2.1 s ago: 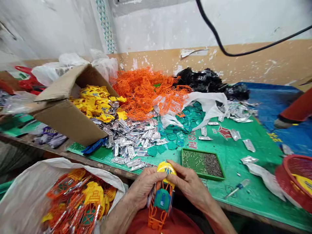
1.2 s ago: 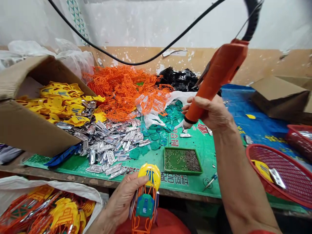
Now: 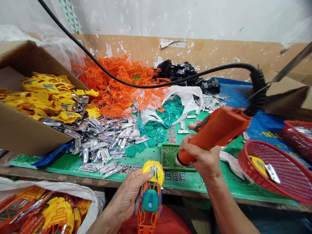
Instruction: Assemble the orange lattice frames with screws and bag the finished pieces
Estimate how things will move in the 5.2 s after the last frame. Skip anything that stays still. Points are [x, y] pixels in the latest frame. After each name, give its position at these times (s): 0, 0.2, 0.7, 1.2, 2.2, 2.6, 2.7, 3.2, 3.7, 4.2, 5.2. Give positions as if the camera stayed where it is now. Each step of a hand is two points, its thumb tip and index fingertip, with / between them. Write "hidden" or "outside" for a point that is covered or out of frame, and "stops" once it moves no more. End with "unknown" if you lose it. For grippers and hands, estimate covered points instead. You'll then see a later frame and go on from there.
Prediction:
orange electric screwdriver: [214, 133] [215, 133] [215, 134] [216, 135] [216, 135] [220, 133] [227, 130] [228, 133] [223, 129] [222, 133] [236, 133]
right hand: [184, 141]/[189, 131] [184, 142]/[189, 134] [183, 143]/[189, 140] [184, 144]/[188, 137] [185, 144]/[189, 143] [187, 143]/[192, 138] [190, 141]/[195, 130] [181, 145]/[190, 120] [173, 146]/[181, 122] [169, 148]/[176, 131] [193, 144]/[204, 126]

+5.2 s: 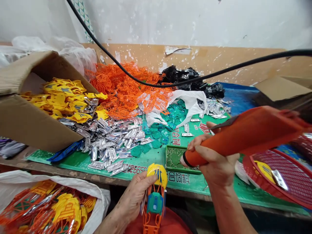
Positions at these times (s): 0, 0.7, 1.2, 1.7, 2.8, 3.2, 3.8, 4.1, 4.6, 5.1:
orange electric screwdriver: [239, 135] [223, 139] [220, 140] [243, 141] [229, 151] [228, 162] [246, 151] [232, 141] [224, 141] [220, 141]
right hand: [198, 145]/[208, 128] [191, 147]/[194, 147] [187, 147]/[194, 149] [200, 152]/[208, 127] [181, 163]/[189, 140] [174, 171]/[180, 156] [195, 159]/[209, 133] [195, 148]/[205, 130] [190, 149]/[200, 132] [187, 150]/[193, 148]

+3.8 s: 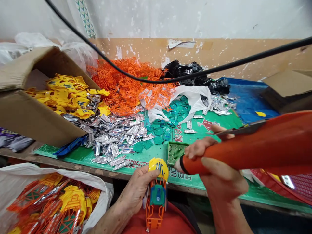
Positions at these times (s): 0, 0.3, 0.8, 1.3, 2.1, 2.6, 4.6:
orange lattice assembly with yellow and teal covers: [157, 192] [156, 193] [158, 193] [158, 194] [160, 195] [161, 196] [148, 205]
orange electric screwdriver: [253, 146] [237, 137] [229, 137] [225, 137] [241, 140] [229, 140] [246, 91]
left hand: [164, 172]/[165, 175] [164, 172]/[165, 176] [164, 174]/[165, 177] [163, 173]/[166, 176] [162, 171]/[165, 178] [162, 172]/[165, 180] [147, 173]/[155, 176]
right hand: [198, 155]/[213, 128] [198, 144]/[208, 126] [193, 145]/[203, 128] [190, 146]/[195, 144] [198, 152]/[209, 125] [182, 157]/[192, 132] [182, 160]/[199, 136]

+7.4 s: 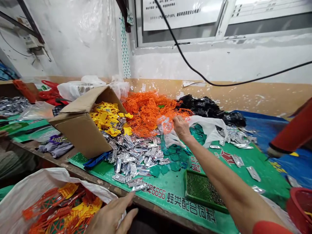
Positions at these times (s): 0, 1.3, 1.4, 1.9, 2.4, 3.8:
orange lattice frame: [176, 119] [156, 205] [155, 200] [165, 200] [163, 196] [162, 192]
teal plastic cover: hidden hidden [171, 167] [170, 182] [167, 189] [170, 191]
left hand: [139, 208]/[141, 193] [155, 195]/[157, 187] [154, 193]/[156, 186] [165, 190]/[165, 184] [164, 187]/[164, 182] [164, 185]/[165, 179]
right hand: [169, 123]/[171, 120] [176, 168]/[172, 170] [175, 170]/[170, 172] [170, 183]/[165, 178] [166, 190]/[163, 183] [171, 195]/[169, 177]

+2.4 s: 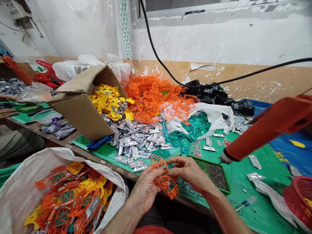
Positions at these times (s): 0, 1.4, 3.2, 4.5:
orange electric screwdriver: [268, 127] [268, 127] [268, 127] [259, 149]
orange lattice frame: [164, 177] [163, 173] [169, 180] [180, 192]
teal plastic cover: [167, 170] [170, 173] [171, 180] [182, 190]
left hand: [164, 169]/[165, 165] [165, 167]/[166, 162] [175, 182]/[174, 174] [188, 193]/[187, 190]
right hand: [166, 171]/[164, 165] [171, 176]/[171, 160] [282, 146]/outside [224, 149]/[232, 149]

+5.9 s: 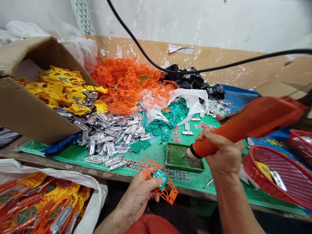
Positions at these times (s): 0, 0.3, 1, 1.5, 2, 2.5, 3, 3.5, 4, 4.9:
orange electric screwdriver: [244, 125] [237, 145] [226, 142] [234, 152] [257, 129] [228, 129] [228, 129] [226, 127] [264, 140] [253, 142]
left hand: [166, 178]/[166, 173] [166, 180]/[167, 173] [167, 181]/[168, 176] [167, 186]/[171, 183] [166, 183]/[165, 183] [167, 179]/[165, 180] [165, 177]/[163, 174] [164, 177]/[161, 171] [163, 175]/[160, 170] [163, 176]/[160, 174]
right hand: [207, 132]/[214, 126] [211, 150]/[219, 129] [185, 155]/[196, 129] [179, 166]/[187, 144] [207, 138]/[217, 128] [198, 134]/[201, 134] [196, 134]/[200, 135] [194, 133]/[200, 131] [218, 151]/[226, 138] [195, 158]/[205, 128]

